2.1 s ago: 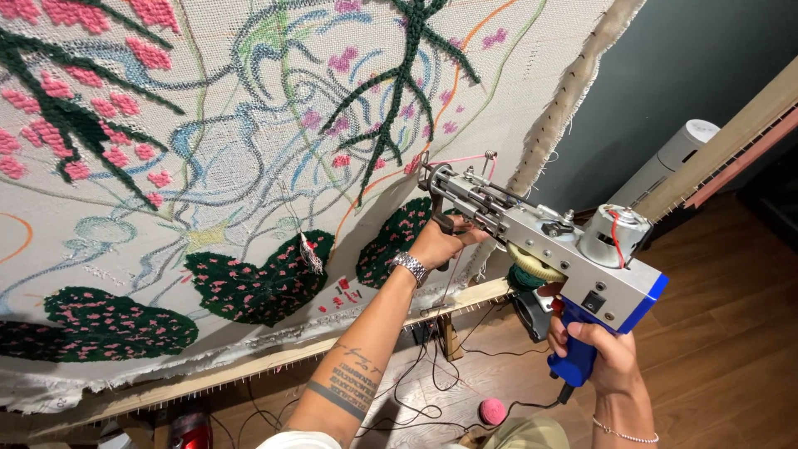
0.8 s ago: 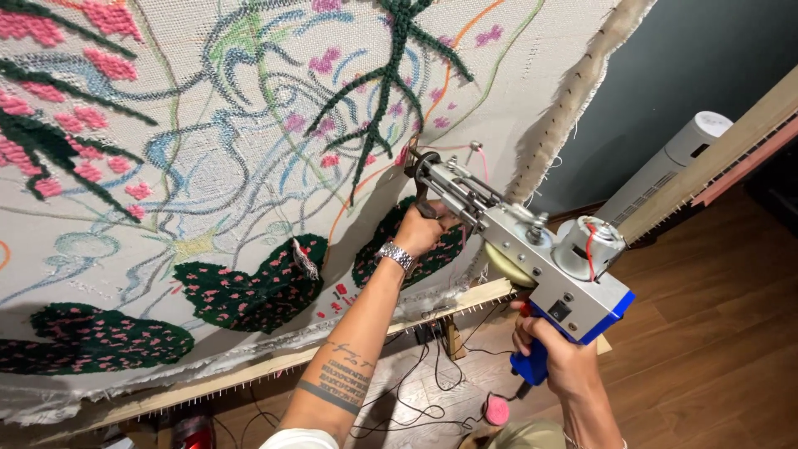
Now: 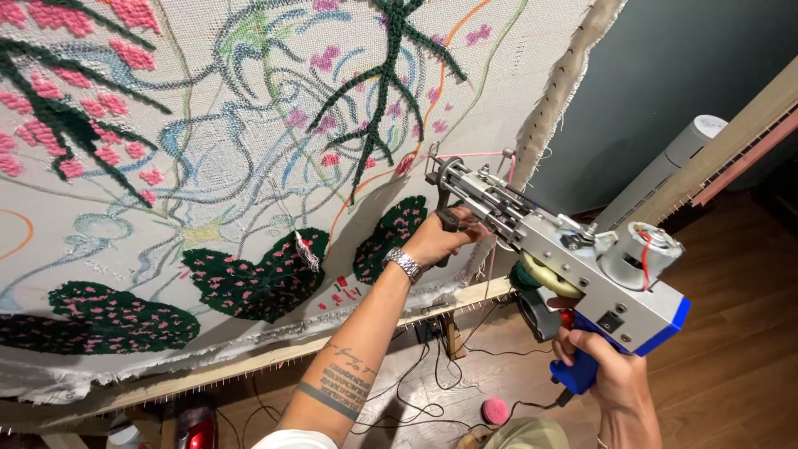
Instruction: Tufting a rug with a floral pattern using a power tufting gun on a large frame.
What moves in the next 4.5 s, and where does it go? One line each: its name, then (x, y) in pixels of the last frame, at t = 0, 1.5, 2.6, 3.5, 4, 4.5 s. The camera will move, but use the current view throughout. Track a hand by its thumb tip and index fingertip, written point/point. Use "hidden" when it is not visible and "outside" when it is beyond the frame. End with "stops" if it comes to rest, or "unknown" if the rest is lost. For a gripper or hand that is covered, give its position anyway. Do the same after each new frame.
silver and blue tufting gun: (574, 268) (566, 270) (553, 263) (531, 252) (532, 250) (542, 256)
pink yarn strand: (480, 155) (473, 169) (459, 164) (453, 154) (469, 163) (479, 156)
left hand: (478, 235)/(479, 231) (413, 171)/(418, 173) (470, 236)/(475, 239) (457, 235)/(449, 227) (465, 224)/(454, 223) (470, 224)/(457, 220)
right hand: (576, 335)/(567, 309) (577, 346)/(572, 320) (559, 339)/(547, 307) (534, 323)/(525, 299) (537, 322)/(529, 302) (549, 322)/(542, 302)

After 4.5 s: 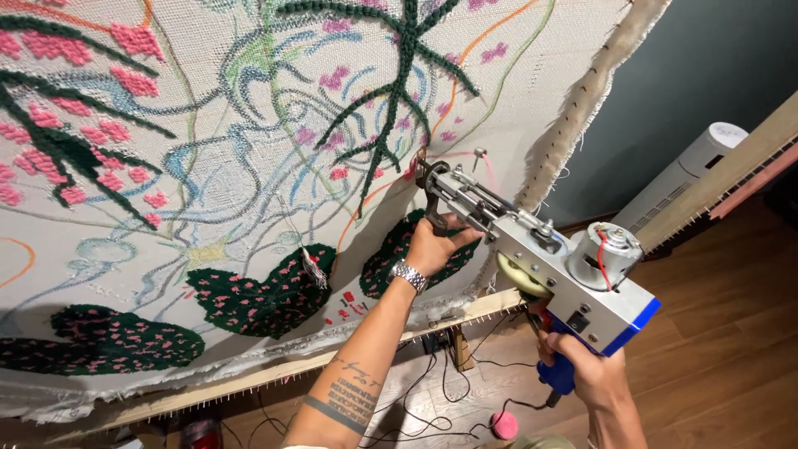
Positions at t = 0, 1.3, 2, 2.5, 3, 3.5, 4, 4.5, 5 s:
silver and blue tufting gun: (549, 268) (573, 284) (589, 292) (389, 239) (423, 262) (430, 260) (490, 241) (583, 256) (584, 245)
pink yarn strand: (484, 165) (439, 182) (435, 157) (563, 319) (532, 144) (287, 185) (352, 166) (455, 132) (457, 119)
left hand: (475, 234)/(462, 229) (470, 259)/(466, 228) (466, 244)/(455, 268) (326, 240)/(323, 255) (351, 246)/(348, 258) (343, 253)/(341, 261) (393, 229)/(396, 227) (459, 221)/(465, 211) (468, 206)/(475, 209)
right hand: (555, 338)/(549, 316) (605, 371)/(587, 330) (465, 335)/(455, 295) (626, 341)/(639, 352) (731, 61)/(725, 74) (521, 247)/(502, 229) (528, 335)/(512, 293) (582, 326)/(579, 319) (582, 314)/(575, 304)

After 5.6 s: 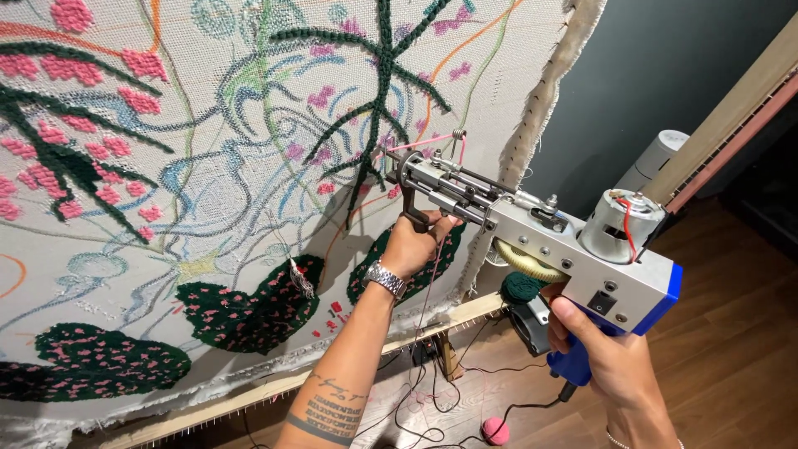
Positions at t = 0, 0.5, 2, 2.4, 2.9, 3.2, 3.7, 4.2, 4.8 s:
silver and blue tufting gun: (555, 243) (545, 240) (508, 234) (505, 237) (518, 238) (544, 250) (548, 262) (522, 251) (525, 251)
left hand: (451, 222)/(455, 224) (453, 218)/(449, 222) (432, 206)/(423, 210) (425, 206)/(418, 203) (436, 211)/(424, 195) (444, 225)/(450, 216) (455, 236)/(449, 239) (443, 228)/(443, 230) (441, 229)/(443, 230)
right hand: (558, 301)/(551, 293) (548, 297)/(540, 288) (501, 295)/(496, 282) (491, 296)/(492, 291) (505, 297)/(500, 288) (540, 317)/(531, 297) (545, 327)/(535, 311) (521, 313)/(510, 297) (521, 318)/(508, 299)

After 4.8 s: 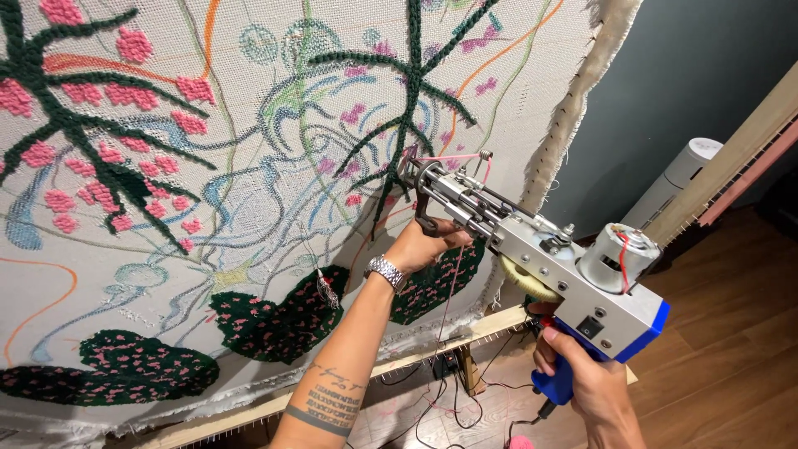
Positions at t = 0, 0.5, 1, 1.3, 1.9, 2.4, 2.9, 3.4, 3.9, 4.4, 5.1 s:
silver and blue tufting gun: (551, 264) (496, 261) (495, 263) (522, 277) (526, 279) (500, 257) (479, 255) (487, 255) (495, 252) (522, 264) (564, 276)
pink yarn strand: (459, 157) (443, 146) (444, 154) (450, 160) (454, 162) (444, 147) (431, 144) (443, 147) (442, 138) (447, 146) (468, 165)
left hand: (465, 239)/(466, 240) (424, 213)/(410, 228) (410, 210)/(380, 230) (427, 224)/(395, 244) (430, 230)/(391, 253) (409, 207)/(387, 229) (388, 196)/(369, 201) (382, 194)/(367, 202) (382, 190)/(369, 196) (421, 211)/(400, 231) (470, 254)/(479, 250)
right hand: (547, 332)/(533, 312) (487, 331)/(488, 324) (480, 332)/(478, 317) (516, 349)/(516, 346) (523, 349)/(523, 341) (493, 326)/(490, 306) (472, 339)/(476, 326) (479, 331)/(484, 322) (488, 325)/(489, 319) (517, 338)/(518, 330) (570, 359)/(564, 337)

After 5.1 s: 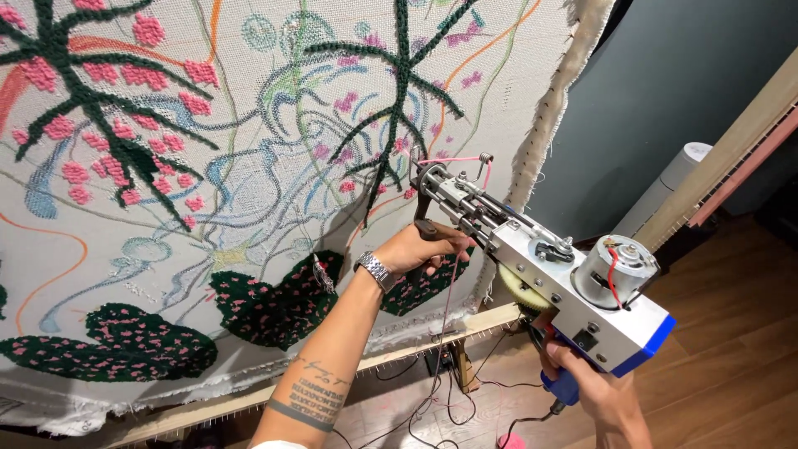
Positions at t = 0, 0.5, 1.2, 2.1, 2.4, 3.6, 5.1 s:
silver and blue tufting gun: (549, 268) (544, 259) (539, 258) (510, 250) (484, 247) (498, 250) (572, 285)
pink yarn strand: (459, 158) (453, 151) (450, 153) (444, 140) (433, 136) (439, 136) (473, 152)
left hand: (459, 245)/(469, 243) (461, 237)/(470, 238) (453, 242)/(460, 239) (440, 218)/(443, 222) (410, 197)/(389, 187) (415, 198)/(403, 221) (466, 243)/(475, 245)
right hand: (550, 348)/(546, 327) (547, 338)/(549, 327) (539, 336)/(530, 309) (511, 321)/(511, 308) (473, 320)/(473, 303) (489, 326)/(489, 318) (572, 362)/(567, 335)

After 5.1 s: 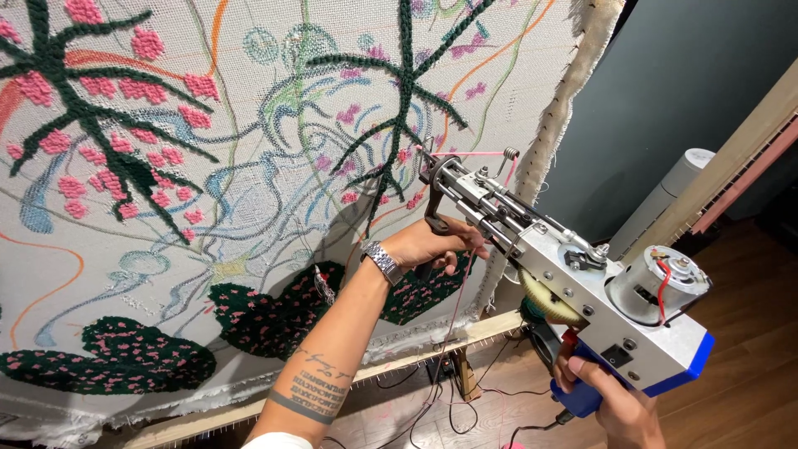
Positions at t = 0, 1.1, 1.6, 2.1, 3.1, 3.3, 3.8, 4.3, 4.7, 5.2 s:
silver and blue tufting gun: (576, 284) (560, 265) (548, 254) (513, 256) (515, 254) (514, 254) (515, 256) (586, 282) (611, 295) (613, 289)
pink yarn strand: (476, 153) (462, 155) (458, 145) (440, 145) (444, 143) (445, 143) (464, 155) (479, 162) (497, 152) (509, 162)
left hand: (470, 244)/(479, 245) (463, 247)/(474, 245) (464, 235)/(475, 235) (454, 222)/(452, 227) (446, 216)/(449, 221) (447, 216)/(448, 222) (445, 214)/(457, 213) (484, 246)/(499, 245) (500, 245)/(510, 247) (453, 203)/(440, 191)
right hand: (577, 360)/(571, 334) (564, 342)/(550, 313) (554, 327)/(547, 303) (518, 335)/(520, 317) (518, 332)/(518, 319) (516, 333)/(518, 318) (520, 334)/(519, 316) (594, 366)/(596, 334) (605, 367)/(597, 342) (624, 371)/(621, 345)

